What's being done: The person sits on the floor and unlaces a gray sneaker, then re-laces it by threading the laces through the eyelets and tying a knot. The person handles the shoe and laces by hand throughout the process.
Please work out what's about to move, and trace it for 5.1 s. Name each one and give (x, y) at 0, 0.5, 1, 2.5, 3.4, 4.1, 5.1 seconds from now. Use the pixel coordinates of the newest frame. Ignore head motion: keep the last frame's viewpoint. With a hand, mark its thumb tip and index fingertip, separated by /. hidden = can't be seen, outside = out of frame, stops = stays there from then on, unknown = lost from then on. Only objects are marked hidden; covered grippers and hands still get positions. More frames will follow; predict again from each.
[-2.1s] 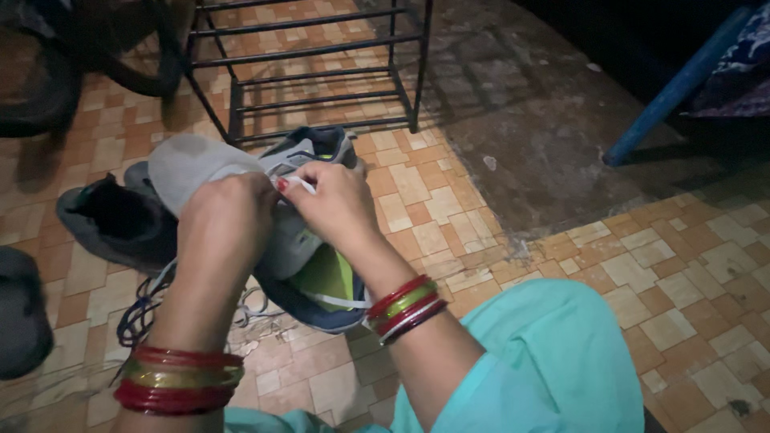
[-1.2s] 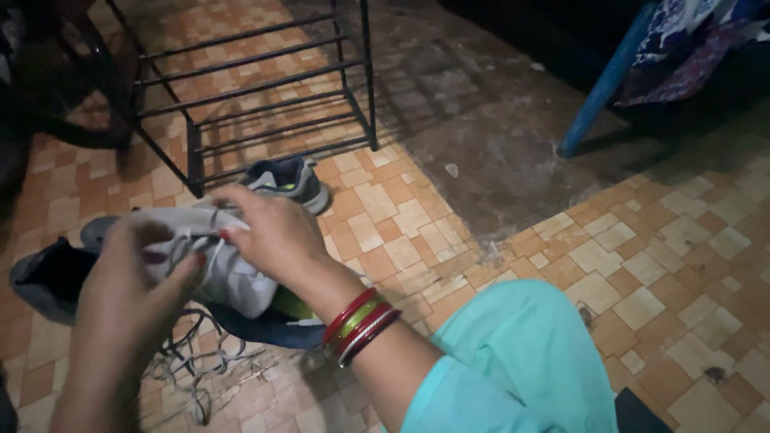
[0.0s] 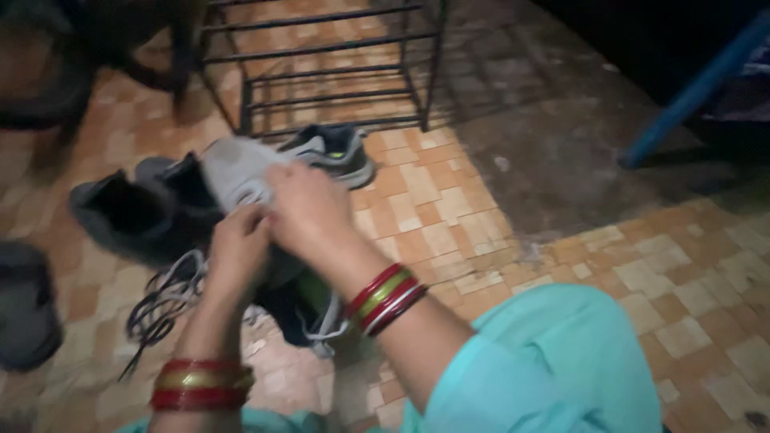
gray sneaker with green insole: (277, 235) (287, 232) (313, 253) (317, 269) (310, 290) (312, 282) (269, 256)
light gray shoelace: (255, 198) (278, 219) (305, 233) (317, 248) (304, 260) (305, 251) (274, 233)
left hand: (269, 221)/(270, 216) (294, 232)/(294, 233) (314, 253)/(312, 249) (319, 296)/(317, 300) (312, 274)/(311, 274) (308, 274)/(297, 259) (260, 233)/(256, 229)
right hand: (273, 219)/(279, 191) (308, 228)/(306, 227) (328, 237)/(322, 226) (334, 236)/(333, 234) (322, 253)/(322, 253) (323, 250)/(323, 249) (289, 234)/(282, 226)

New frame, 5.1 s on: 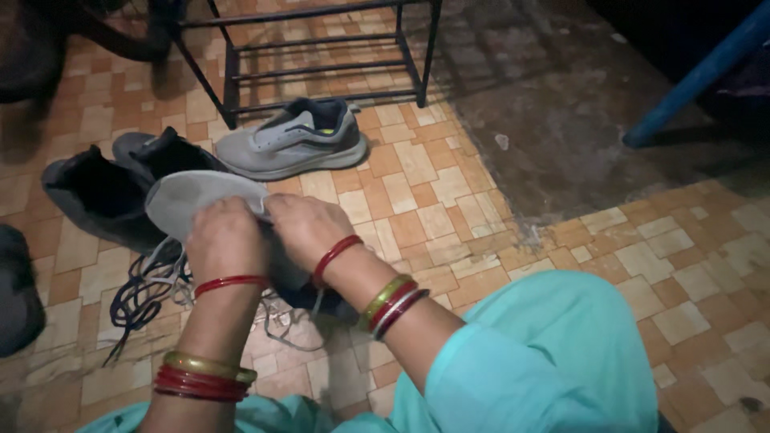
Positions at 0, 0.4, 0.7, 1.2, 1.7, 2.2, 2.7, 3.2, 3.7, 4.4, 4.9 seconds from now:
gray sneaker with green insole: (259, 241) (242, 231) (205, 195) (156, 111) outside outside outside outside outside outside outside
light gray shoelace: (262, 216) (237, 183) (205, 144) (113, 58) outside outside outside (48, 136) outside outside outside
left hand: (248, 217)/(243, 213) (232, 182)/(220, 188) (203, 147)/(194, 152) (119, 74)/(114, 103) outside outside outside outside outside outside outside
right hand: (277, 217)/(271, 209) (251, 188)/(248, 167) (217, 146)/(219, 131) (138, 27)/(142, 22) outside outside unknown

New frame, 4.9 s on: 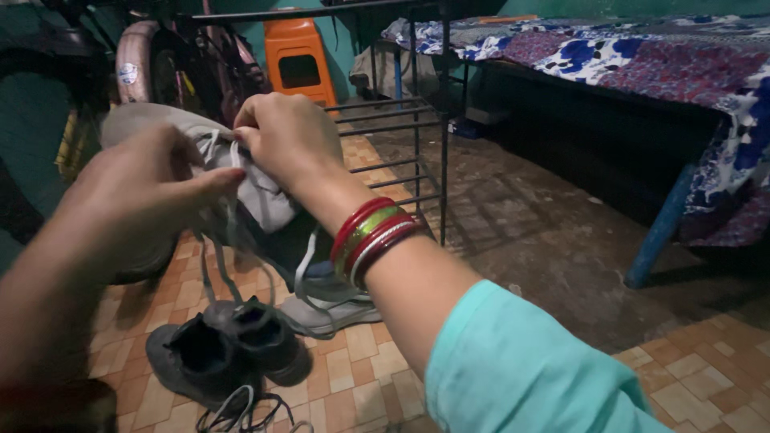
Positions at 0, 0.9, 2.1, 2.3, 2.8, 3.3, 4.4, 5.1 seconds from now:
gray sneaker with green insole: (250, 195) (290, 217) (251, 201) (249, 201) (233, 220) (237, 232) (214, 239) (252, 248)
light gray shoelace: (229, 168) (259, 192) (226, 153) (209, 149) (216, 143) (217, 169) (199, 171) (239, 172)
left hand: (229, 181)/(199, 182) (266, 204)/(240, 197) (253, 188)/(183, 151) (208, 192)/(187, 177) (208, 162)/(196, 154) (195, 177)/(178, 176) (175, 181)/(174, 173) (226, 185)/(234, 179)
right hand: (239, 130)/(239, 127) (288, 161)/(289, 157) (263, 145)/(254, 124) (255, 152)/(234, 133) (233, 169)/(235, 139) (236, 182)/(242, 170) (214, 188)/(223, 186) (246, 187)/(254, 181)

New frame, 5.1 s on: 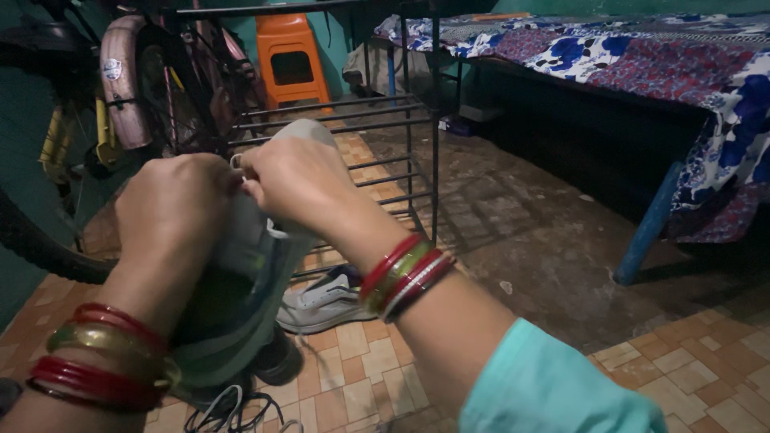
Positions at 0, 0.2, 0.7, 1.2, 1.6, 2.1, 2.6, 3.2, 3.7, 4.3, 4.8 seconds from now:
gray sneaker with green insole: (250, 247) (226, 249) (222, 246) (267, 255) (261, 254) (210, 252) (291, 324) (250, 328) (257, 321) (279, 334) (249, 283)
light gray shoelace: (237, 168) (235, 195) (236, 201) (276, 182) (259, 175) (240, 205) (254, 272) (211, 291) (233, 276) (246, 285) (217, 229)
left hand: (224, 182)/(231, 175) (193, 186)/(199, 181) (197, 180)/(190, 173) (261, 191)/(263, 186) (250, 189)/(243, 186) (180, 205)/(162, 200) (249, 290)/(239, 287) (208, 320)/(204, 316) (207, 315)/(207, 314) (239, 315)/(236, 310) (199, 256)/(186, 253)
right hand: (244, 185)/(252, 179) (261, 227)/(265, 225) (277, 228)/(293, 194) (279, 197)/(301, 186) (273, 205)/(269, 202) (216, 293)/(267, 287) (266, 279)/(277, 266) (221, 294)/(242, 260) (251, 268)/(254, 241) (265, 284)/(264, 265) (235, 242)/(247, 223)

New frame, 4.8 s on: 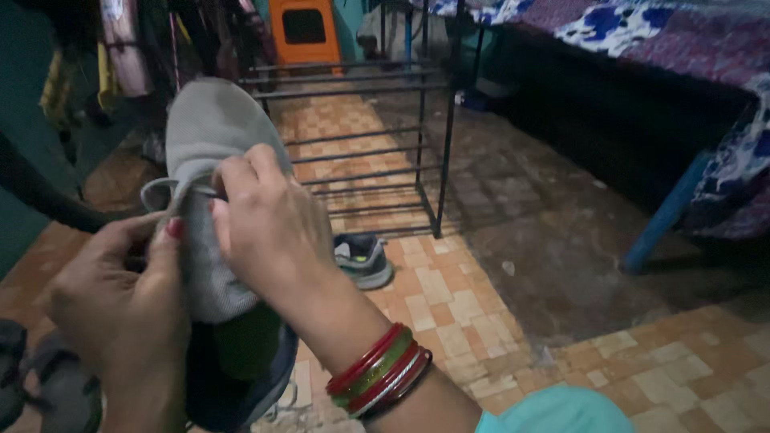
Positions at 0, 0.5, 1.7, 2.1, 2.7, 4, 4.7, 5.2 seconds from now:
gray sneaker with green insole: (229, 253) (247, 260) (241, 248) (248, 217) (247, 238) (247, 245) (241, 249) (263, 264)
light gray shoelace: (190, 189) (240, 174) (243, 150) (226, 121) (249, 128) (242, 163) (244, 215) (266, 167)
left hand: (169, 219)/(154, 215) (205, 194)/(203, 195) (209, 164)/(210, 166) (209, 134)/(207, 140) (221, 140)/(216, 150) (217, 164)/(212, 172) (217, 174)/(216, 179) (255, 182)/(248, 181)
right hand: (212, 205)/(226, 184) (251, 176)/(262, 169) (248, 157)/(267, 165) (229, 137)/(230, 148) (258, 135)/(273, 124) (249, 197)/(272, 201) (242, 260)/(286, 233) (268, 209)/(280, 210)

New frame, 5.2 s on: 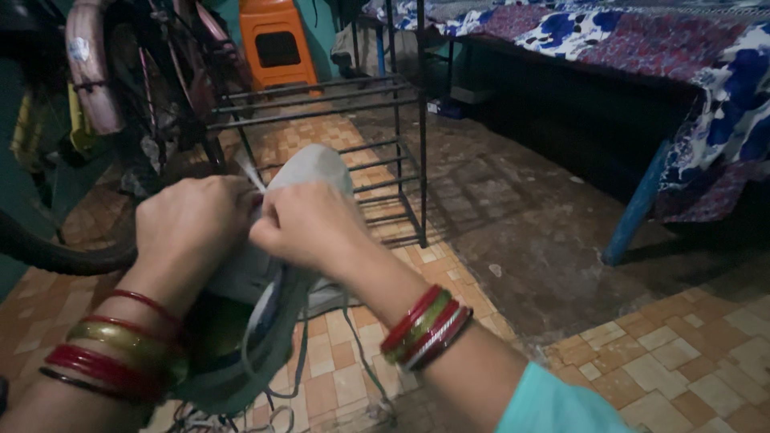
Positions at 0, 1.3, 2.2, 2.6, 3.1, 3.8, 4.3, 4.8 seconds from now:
gray sneaker with green insole: (259, 277) (270, 278) (272, 307) (297, 312) (274, 312) (284, 323) (316, 391) (315, 344)
light gray shoelace: (257, 186) (257, 211) (243, 236) (249, 239) (244, 255) (263, 263) (207, 266) (285, 305)
left hand: (248, 201)/(241, 201) (243, 203)/(232, 188) (199, 212)/(208, 226) (186, 220)/(173, 228) (223, 258)/(224, 254) (244, 249)/(244, 241) (121, 110)/(136, 112) (269, 302)/(263, 280)
right hand: (262, 225)/(272, 226) (266, 227)/(286, 228) (283, 265)/(298, 257) (304, 277)/(315, 268) (272, 264)/(284, 254) (301, 280)/(293, 279) (318, 354)/(325, 351) (337, 311)/(337, 310)

